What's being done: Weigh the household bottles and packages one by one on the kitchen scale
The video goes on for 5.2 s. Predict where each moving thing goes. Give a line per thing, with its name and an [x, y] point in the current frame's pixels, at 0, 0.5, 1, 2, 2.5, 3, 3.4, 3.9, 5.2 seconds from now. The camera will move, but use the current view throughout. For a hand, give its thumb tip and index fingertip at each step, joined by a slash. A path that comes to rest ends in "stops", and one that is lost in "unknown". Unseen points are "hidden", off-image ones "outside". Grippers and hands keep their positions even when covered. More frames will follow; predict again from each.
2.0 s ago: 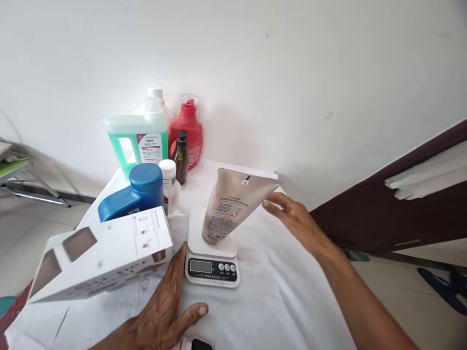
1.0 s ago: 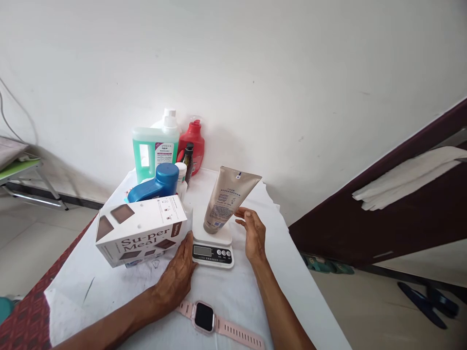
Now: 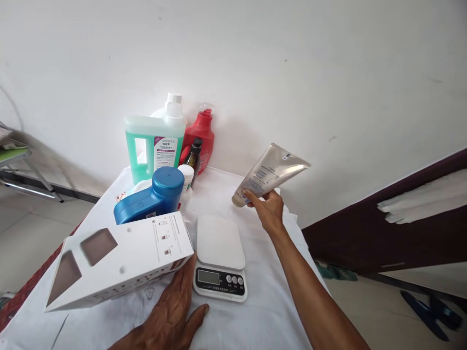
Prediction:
beige-gold cosmetic tube: [269, 174] [252, 157] stops
dark olive pump bottle: [193, 160] [193, 160] [193, 160] [207, 167] [237, 220] [234, 227] [234, 214] [234, 214] [241, 224]
left hand: [198, 305]/[193, 263] [199, 304]/[195, 256] [201, 305]/[196, 255] [198, 304]/[191, 259] [199, 303]/[194, 255] [195, 294]/[195, 255] [195, 291]/[198, 257] [196, 296]/[198, 256] [195, 297]/[194, 258]
right hand: [243, 191]/[250, 191] [237, 167]/[245, 167] [237, 166]/[250, 164] [205, 152]/[211, 155] [240, 199]/[243, 192] [237, 210]/[242, 199] [294, 235]/[270, 231] [272, 238]/[258, 243] [213, 225]/[240, 208]

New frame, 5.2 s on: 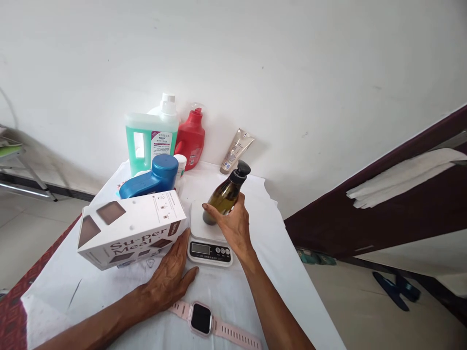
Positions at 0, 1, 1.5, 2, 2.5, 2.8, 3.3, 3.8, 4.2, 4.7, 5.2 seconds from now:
dark olive pump bottle: [225, 195] hidden hidden [247, 158] stops
clear bottle with white cap: [180, 169] [180, 169] [180, 169] [180, 169] [180, 167] [184, 173] [216, 192] [222, 204] [221, 200] stops

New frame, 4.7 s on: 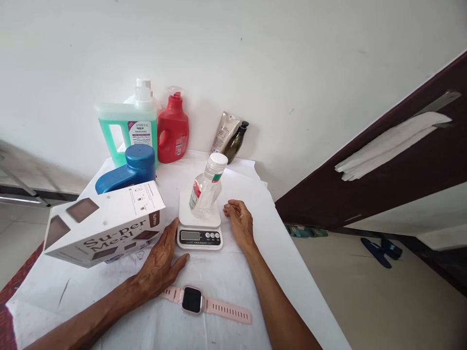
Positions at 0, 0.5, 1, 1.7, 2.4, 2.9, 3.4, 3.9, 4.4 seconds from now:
clear bottle with white cap: [207, 187] [207, 187] [207, 187] [211, 183] [248, 151] [248, 146] [249, 142] stops
blue plastic oil bottle: [128, 172] [128, 172] [128, 172] [128, 172] [128, 172] [128, 172] [128, 172] [131, 175] [143, 168]
right hand: [227, 203]/[228, 203] [227, 204]/[227, 204] [232, 200]/[231, 200] [196, 192]/[210, 186] [237, 155]/[249, 153] unknown

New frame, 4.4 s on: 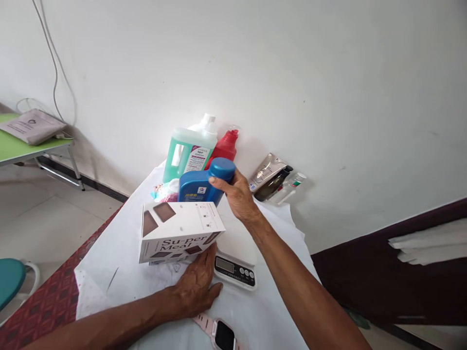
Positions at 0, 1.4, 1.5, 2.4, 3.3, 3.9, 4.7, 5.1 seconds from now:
blue plastic oil bottle: [204, 186] [263, 219] stops
left hand: [214, 285]/[215, 246] [214, 291]/[217, 248] [213, 291]/[217, 250] [219, 273]/[215, 254] stops
right hand: [211, 179]/[215, 168] [294, 221]/[292, 208] [297, 224]/[290, 211] [280, 251]/[277, 252] [280, 252]/[276, 253] [280, 252]/[276, 252] [279, 251]/[276, 252] [292, 239]/[289, 222]

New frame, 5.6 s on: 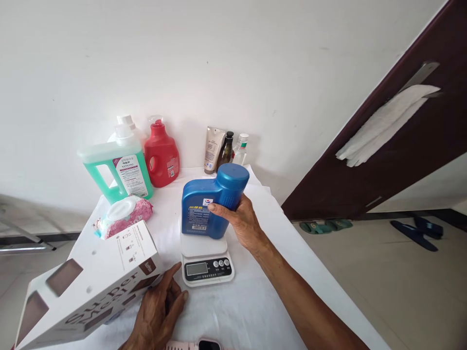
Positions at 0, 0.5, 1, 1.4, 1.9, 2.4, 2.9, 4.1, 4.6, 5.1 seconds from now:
blue plastic oil bottle: [209, 204] [247, 169] [246, 165] stops
pink wet wipes pack: [125, 216] [125, 216] [125, 216] [125, 216] [125, 216] [118, 224] [123, 224] [202, 225] stops
left hand: [185, 289]/[182, 266] [185, 288]/[182, 265] [185, 289]/[183, 266] [184, 293]/[184, 265] [181, 297]/[183, 269] [187, 299]/[185, 272] [186, 298]/[185, 269] [180, 296]/[182, 269] [182, 292]/[182, 269] [184, 291]/[182, 267]
right hand: [210, 203]/[214, 189] [244, 163]/[256, 156] [243, 162]/[253, 154] [244, 164]/[255, 157] [163, 199]/[164, 187] [128, 237]/[111, 209] [129, 235]/[127, 217] [219, 210]/[219, 195] [238, 226]/[236, 233] [236, 228]/[236, 234]

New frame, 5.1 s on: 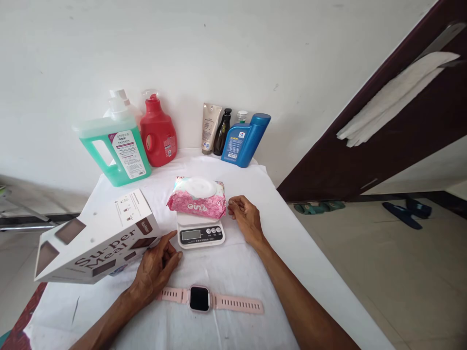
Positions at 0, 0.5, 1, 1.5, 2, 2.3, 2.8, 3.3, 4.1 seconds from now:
pink wet wipes pack: [197, 196] [197, 196] [196, 197] [216, 175] [226, 168] [209, 173] stops
white Super Meal box: [100, 240] [100, 240] [100, 240] [100, 240] [100, 240] [100, 240] [105, 237] [182, 181] [208, 191]
right hand: [229, 200]/[229, 206] [230, 198]/[229, 207] [197, 210]/[200, 179] [214, 181]/[226, 169] [224, 171]/[236, 157] [172, 202]/[179, 171] [122, 245]/[128, 207] [185, 193]/[193, 163] [247, 178]/[229, 182]

